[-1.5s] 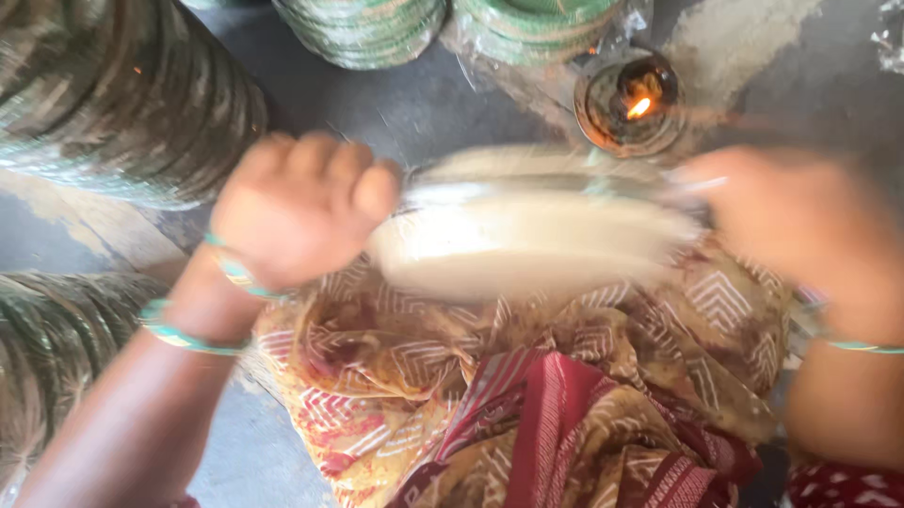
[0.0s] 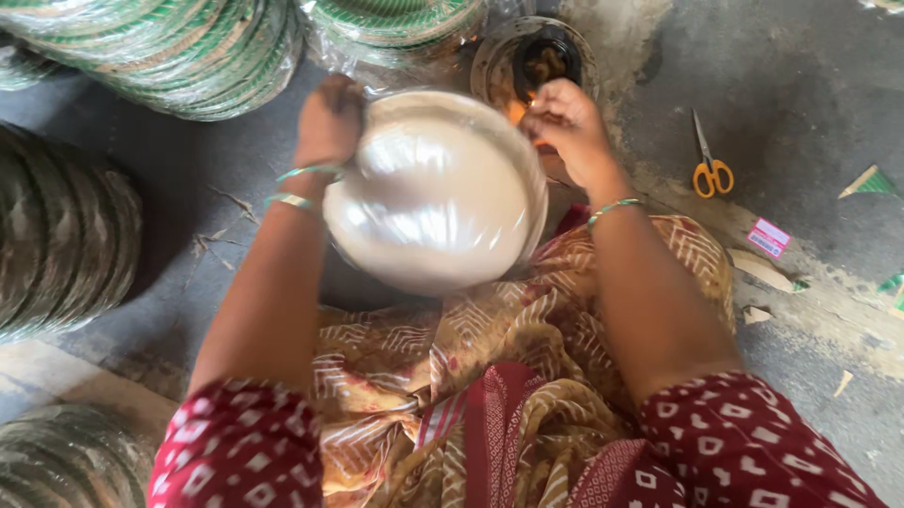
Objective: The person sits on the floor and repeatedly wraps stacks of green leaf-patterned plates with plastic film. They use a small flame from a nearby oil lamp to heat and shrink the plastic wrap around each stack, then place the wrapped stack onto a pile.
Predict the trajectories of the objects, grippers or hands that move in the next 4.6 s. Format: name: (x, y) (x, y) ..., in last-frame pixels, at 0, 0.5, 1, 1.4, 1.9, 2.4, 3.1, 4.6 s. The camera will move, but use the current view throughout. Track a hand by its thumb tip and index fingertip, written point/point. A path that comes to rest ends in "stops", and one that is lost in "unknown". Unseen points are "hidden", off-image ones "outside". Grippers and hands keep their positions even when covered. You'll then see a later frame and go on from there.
plastic-wrapped stack of green leaf-patterned plates: (435, 193) (397, 249) (457, 194) (450, 188) (388, 195) (357, 180) (356, 229) (438, 180)
left hand: (356, 92)/(356, 92) (358, 158)/(358, 157) (352, 177)/(359, 176) (388, 201)/(361, 190) (324, 223)/(283, 173) (327, 267)/(251, 202) (169, 284)/(147, 296) (336, 101)/(333, 104)
right hand: (527, 122)/(540, 105) (391, 170)/(385, 152) (555, 105)/(547, 106) (542, 112)/(535, 116) (505, 169)/(512, 144) (448, 216)/(459, 193) (548, 159)/(546, 177) (523, 108)/(537, 94)

